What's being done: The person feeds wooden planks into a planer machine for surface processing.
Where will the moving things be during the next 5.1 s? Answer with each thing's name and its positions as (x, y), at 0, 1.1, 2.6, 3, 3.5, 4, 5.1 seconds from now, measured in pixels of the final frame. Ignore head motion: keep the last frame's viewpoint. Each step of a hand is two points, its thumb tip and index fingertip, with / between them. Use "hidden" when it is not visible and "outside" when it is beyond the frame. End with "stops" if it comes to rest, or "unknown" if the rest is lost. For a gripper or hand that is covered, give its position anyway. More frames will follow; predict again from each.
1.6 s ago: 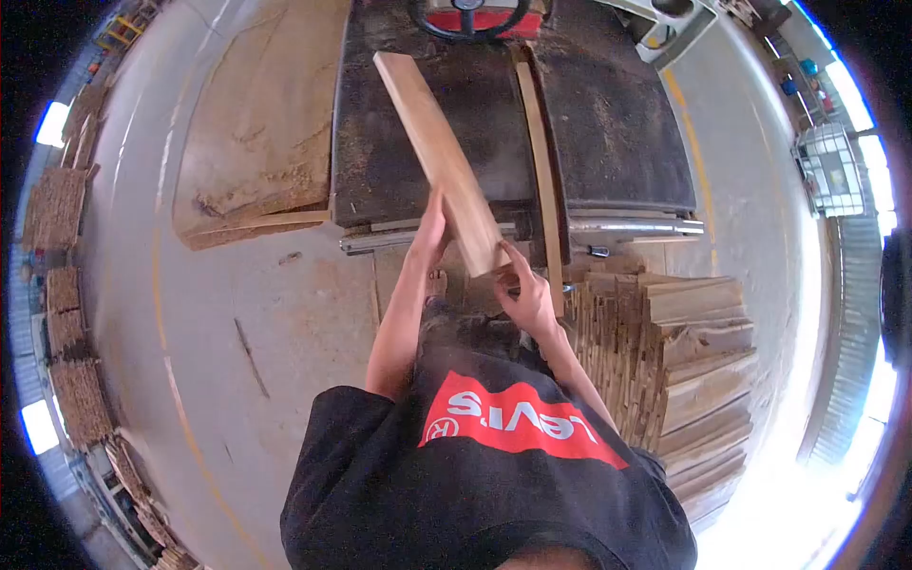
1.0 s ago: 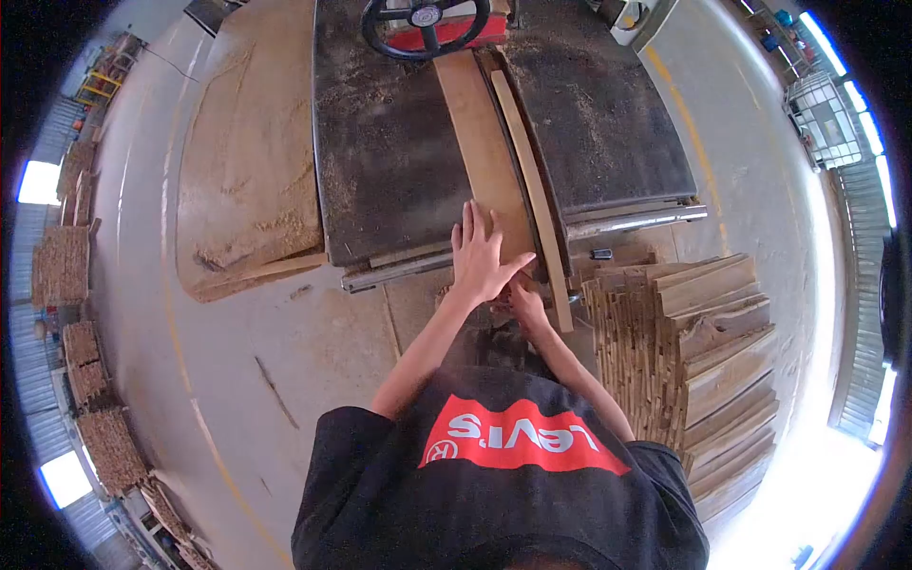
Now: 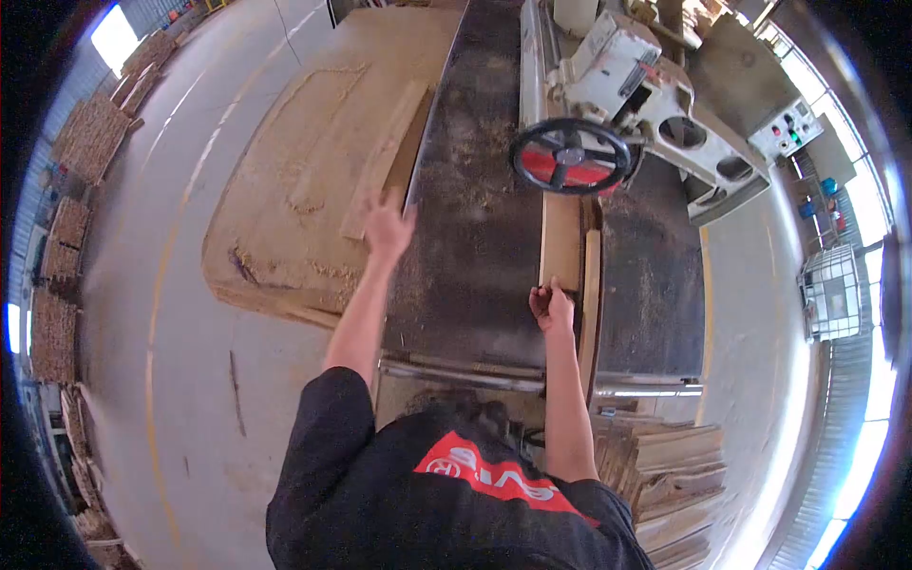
narrow wooden plank: (388, 157) (518, 340) (572, 231) (581, 224) hidden hidden hidden
tapered wooden plank with dark streak: hidden hidden (544, 33) (544, 33) (544, 33) (406, 172) (484, 381)
left hand: (413, 208)/(397, 193) (517, 380)/(515, 371) (530, 309)/(536, 292) (531, 315)/(537, 295) (406, 221)/(378, 201) (399, 223)/(377, 198) (440, 377)/(485, 370)
right hand: (556, 275)/(545, 287) (517, 457)/(535, 416) (553, 266)/(542, 268) (549, 329)/(543, 329) (539, 316)/(542, 314) (539, 318)/(540, 317) (492, 463)/(502, 432)

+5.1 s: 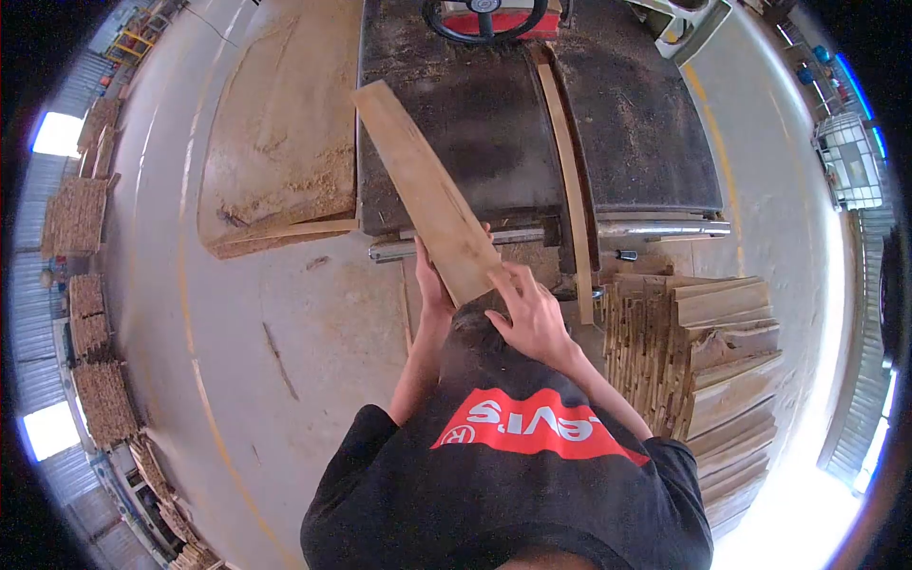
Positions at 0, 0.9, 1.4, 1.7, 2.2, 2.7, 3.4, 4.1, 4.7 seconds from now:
tapered wooden plank with dark streak: (428, 192) (542, 145) (523, 104) (522, 91) (560, 81) (560, 81) hidden hidden hidden
left hand: (418, 235)/(465, 218) (550, 266)/(528, 219) (536, 169)/(511, 137) (482, 132)/(489, 128) (483, 132)/(481, 124) (515, 152)/(490, 127) stops
right hand: (496, 316)/(494, 274) (540, 276)/(526, 275) (526, 187)/(514, 191) (509, 150)/(504, 153) (558, 258)/(557, 255) (703, 395)/(717, 426) (704, 399)/(699, 397) unknown

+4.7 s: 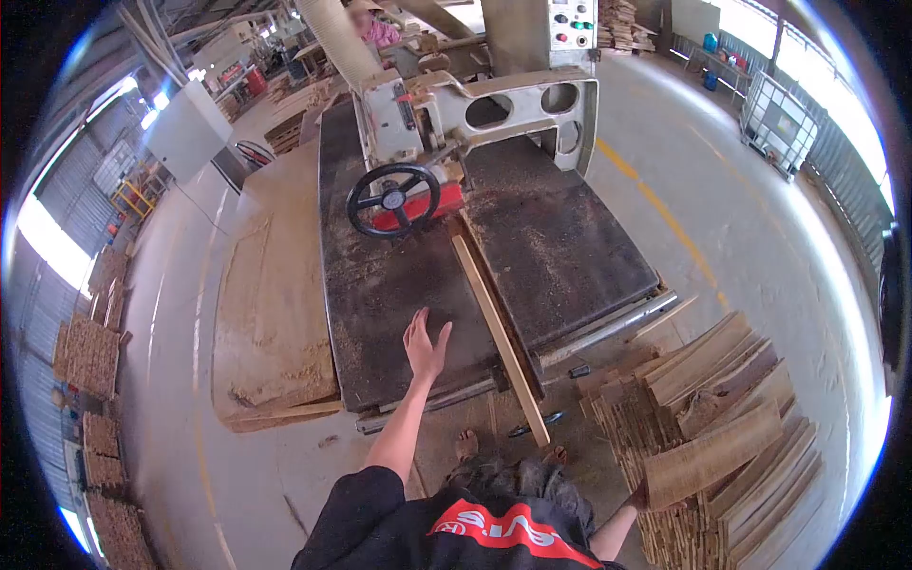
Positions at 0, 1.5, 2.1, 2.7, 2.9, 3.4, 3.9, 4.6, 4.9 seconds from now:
wide golden wooden plank: hidden hidden hidden (691, 400) (628, 358) (453, 366) (403, 407) (413, 388) (444, 376)
left hand: (447, 325)/(423, 308) (445, 328)/(424, 309) (444, 330)/(424, 310) (441, 326)/(421, 311) (434, 329)/(423, 316) (496, 513)/(471, 448) (400, 453)/(451, 427) (425, 434)/(436, 421) (454, 436)/(445, 423)

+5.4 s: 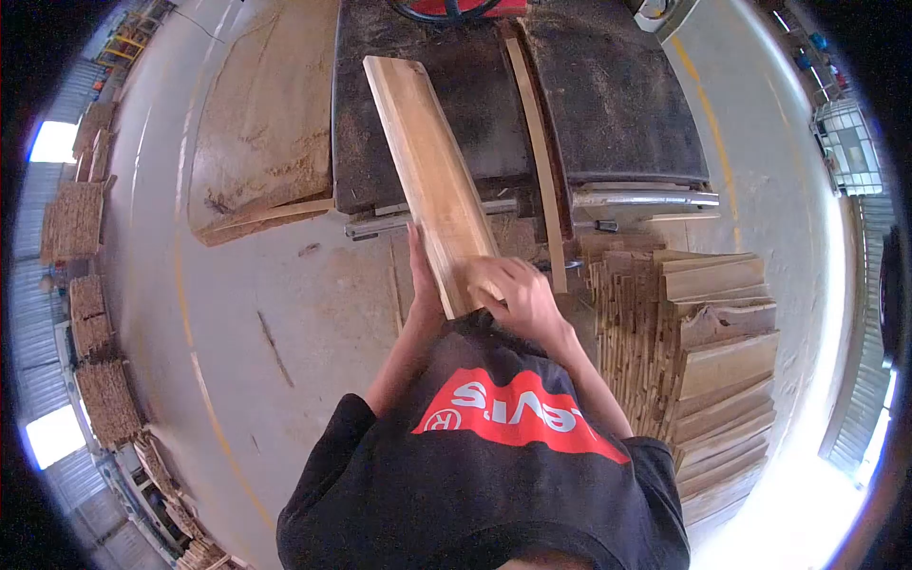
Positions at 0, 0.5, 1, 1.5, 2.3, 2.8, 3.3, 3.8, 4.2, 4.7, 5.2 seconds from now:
wide golden wooden plank: (430, 185) (456, 161) (490, 134) (480, 83) (494, 48) stops
wide bark-edged wooden plank: (728, 366) (728, 366) (728, 366) (728, 366) (728, 366) (728, 366) (740, 365) (737, 343) (738, 349) (693, 382) (698, 379)
left hand: (407, 228)/(449, 216) (447, 228)/(448, 228) (461, 179)/(496, 186) (447, 128)/(457, 129) (444, 143)/(435, 131) (453, 142)/(424, 127) (450, 141)/(420, 127) (448, 143)/(419, 129) (448, 145)/(422, 128) (444, 144)/(422, 128) (452, 148)/(432, 132)
right hand: (475, 294)/(478, 267) (464, 342)/(464, 289) (508, 256)/(491, 262) (492, 159)/(485, 178) (491, 163)/(484, 173) (695, 373)/(701, 397) (695, 348)/(707, 386) (706, 307)/(720, 359) (701, 334)/(707, 378) (667, 378)/(668, 344) (654, 383)/(650, 367)

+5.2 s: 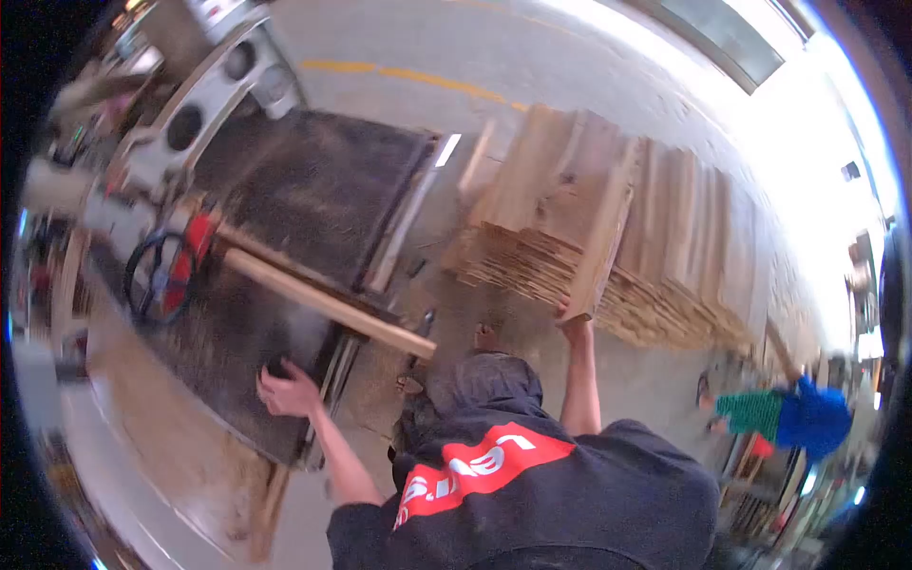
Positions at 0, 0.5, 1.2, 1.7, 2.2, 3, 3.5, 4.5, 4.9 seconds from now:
wide golden wooden plank: (220, 286) (220, 286) (220, 286) (220, 286) (220, 286) (220, 286) (220, 286) (208, 437) (236, 433)
wide bark-edged wooden plank: (604, 235) (499, 232) (300, 375) (272, 334) (235, 314) (212, 295) (202, 293) hidden hidden
left hand: (283, 362)/(264, 369) (279, 362)/(264, 368) (424, 422)/(334, 420) (367, 378)/(313, 368) (311, 358)/(262, 340) (275, 332)/(229, 339) (227, 378)/(204, 390) (218, 457)/(217, 422) (255, 450)/(248, 413)
right hand: (583, 285)/(566, 282) (550, 290)/(536, 309) (371, 359)/(386, 365) (349, 412)/(323, 386) (279, 333)/(275, 329) (223, 302)/(220, 297) (242, 325)/(241, 321) (239, 327)/(235, 316) (326, 438)/(283, 420)

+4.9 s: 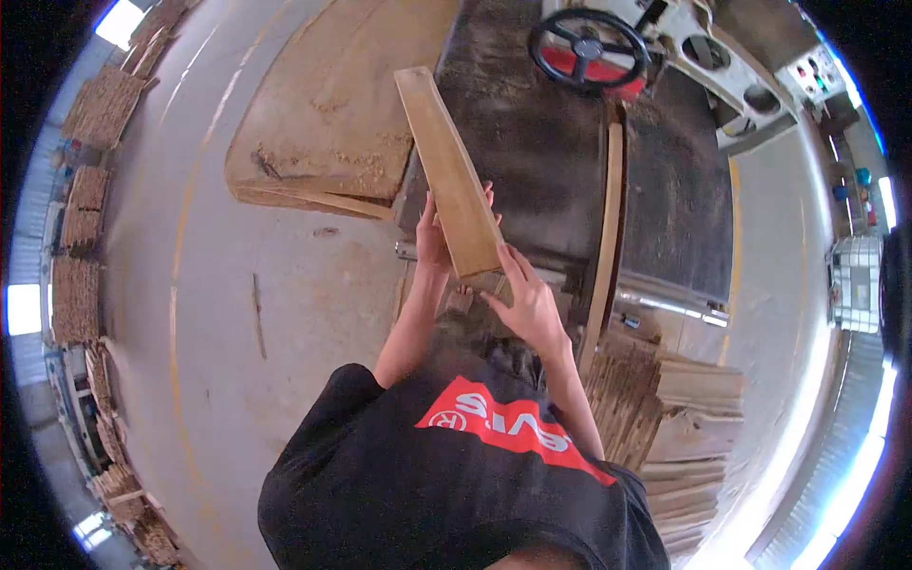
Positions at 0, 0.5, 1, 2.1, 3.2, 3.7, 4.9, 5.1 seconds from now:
wide golden wooden plank: (452, 171) (547, 223) (601, 239) (590, 144) (612, 120) hidden hidden hidden
dark knotty wooden plank: (698, 432) (698, 432) (698, 432) (698, 432) (700, 435) (701, 432) (687, 439) (672, 467)
left hand: (428, 193)/(474, 181) (497, 239)/(539, 246) (554, 255)/(561, 247) (544, 195)/(540, 180) (546, 204)/(544, 187) (549, 206)/(544, 184) (548, 203)/(541, 176) (547, 203)/(538, 175)
right hand: (488, 293)/(502, 242) (522, 344)/(539, 319) (523, 344)/(521, 334) (574, 189)/(559, 198) (659, 435)/(661, 460) (672, 406)/(678, 452) (648, 432)/(654, 458) (650, 494)/(652, 464)

